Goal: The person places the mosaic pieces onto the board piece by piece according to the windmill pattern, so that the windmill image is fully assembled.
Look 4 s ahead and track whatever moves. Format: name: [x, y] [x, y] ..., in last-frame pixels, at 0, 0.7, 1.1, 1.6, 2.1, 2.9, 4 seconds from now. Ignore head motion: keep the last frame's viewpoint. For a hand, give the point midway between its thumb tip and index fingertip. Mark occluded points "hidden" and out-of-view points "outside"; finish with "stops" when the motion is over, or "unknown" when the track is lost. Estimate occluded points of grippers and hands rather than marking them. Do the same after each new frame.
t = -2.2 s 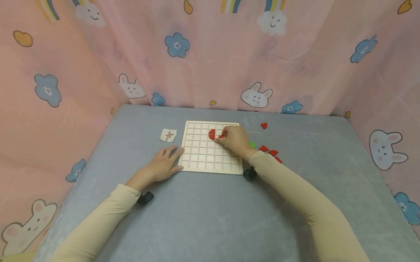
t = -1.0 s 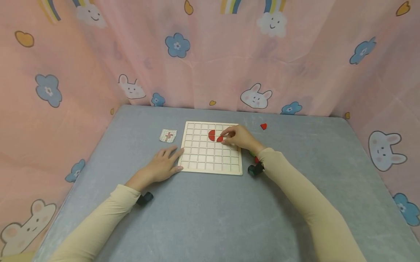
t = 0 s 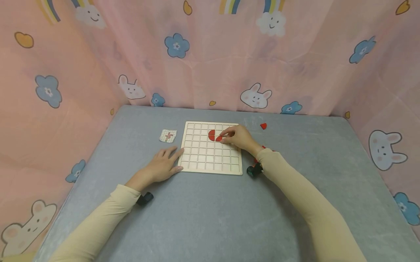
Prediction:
right hand: [226, 138] [226, 138] [227, 138] [238, 128] [268, 117] [269, 126] [269, 126]

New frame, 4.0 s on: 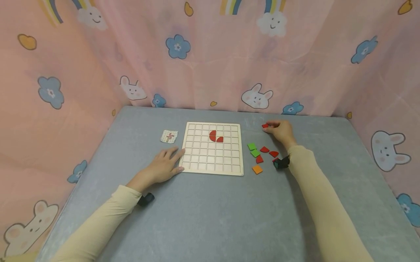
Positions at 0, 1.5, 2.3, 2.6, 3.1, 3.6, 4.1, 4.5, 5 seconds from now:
red quarter-circle mosaic piece: [265, 126] [235, 138] [227, 139] stops
right hand: [270, 126] [239, 137] [232, 138] stops

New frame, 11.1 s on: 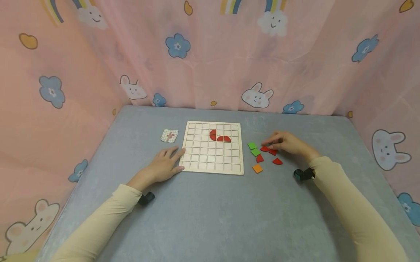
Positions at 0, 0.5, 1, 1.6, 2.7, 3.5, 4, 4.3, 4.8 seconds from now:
red quarter-circle mosaic piece: [264, 149] [264, 150] [264, 150] [264, 150] [233, 145] [210, 143] [206, 143] stops
right hand: [271, 145] [270, 148] [270, 151] [270, 151] [240, 146] [218, 144] [213, 143] stops

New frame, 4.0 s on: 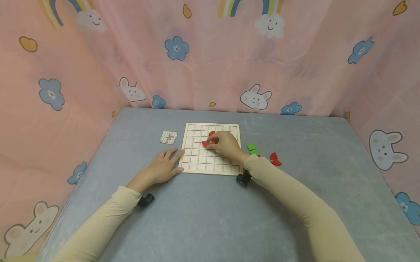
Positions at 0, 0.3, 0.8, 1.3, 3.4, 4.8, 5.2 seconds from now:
right hand: [212, 144] [212, 145] [211, 145] [211, 145] [211, 145] [257, 134] [274, 143]

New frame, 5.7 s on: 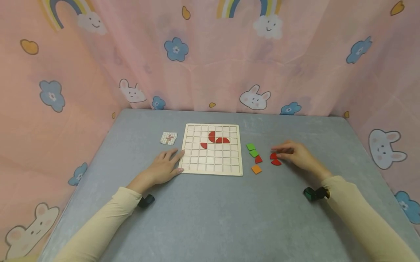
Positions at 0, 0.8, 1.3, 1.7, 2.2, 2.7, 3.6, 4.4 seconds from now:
red quarter-circle mosaic piece: [274, 156] [273, 156] [273, 155] [272, 155] [271, 155] [271, 155] [261, 155] [230, 147]
right hand: [279, 152] [281, 160] [281, 162] [281, 163] [279, 163] [279, 163] [265, 156] [234, 147]

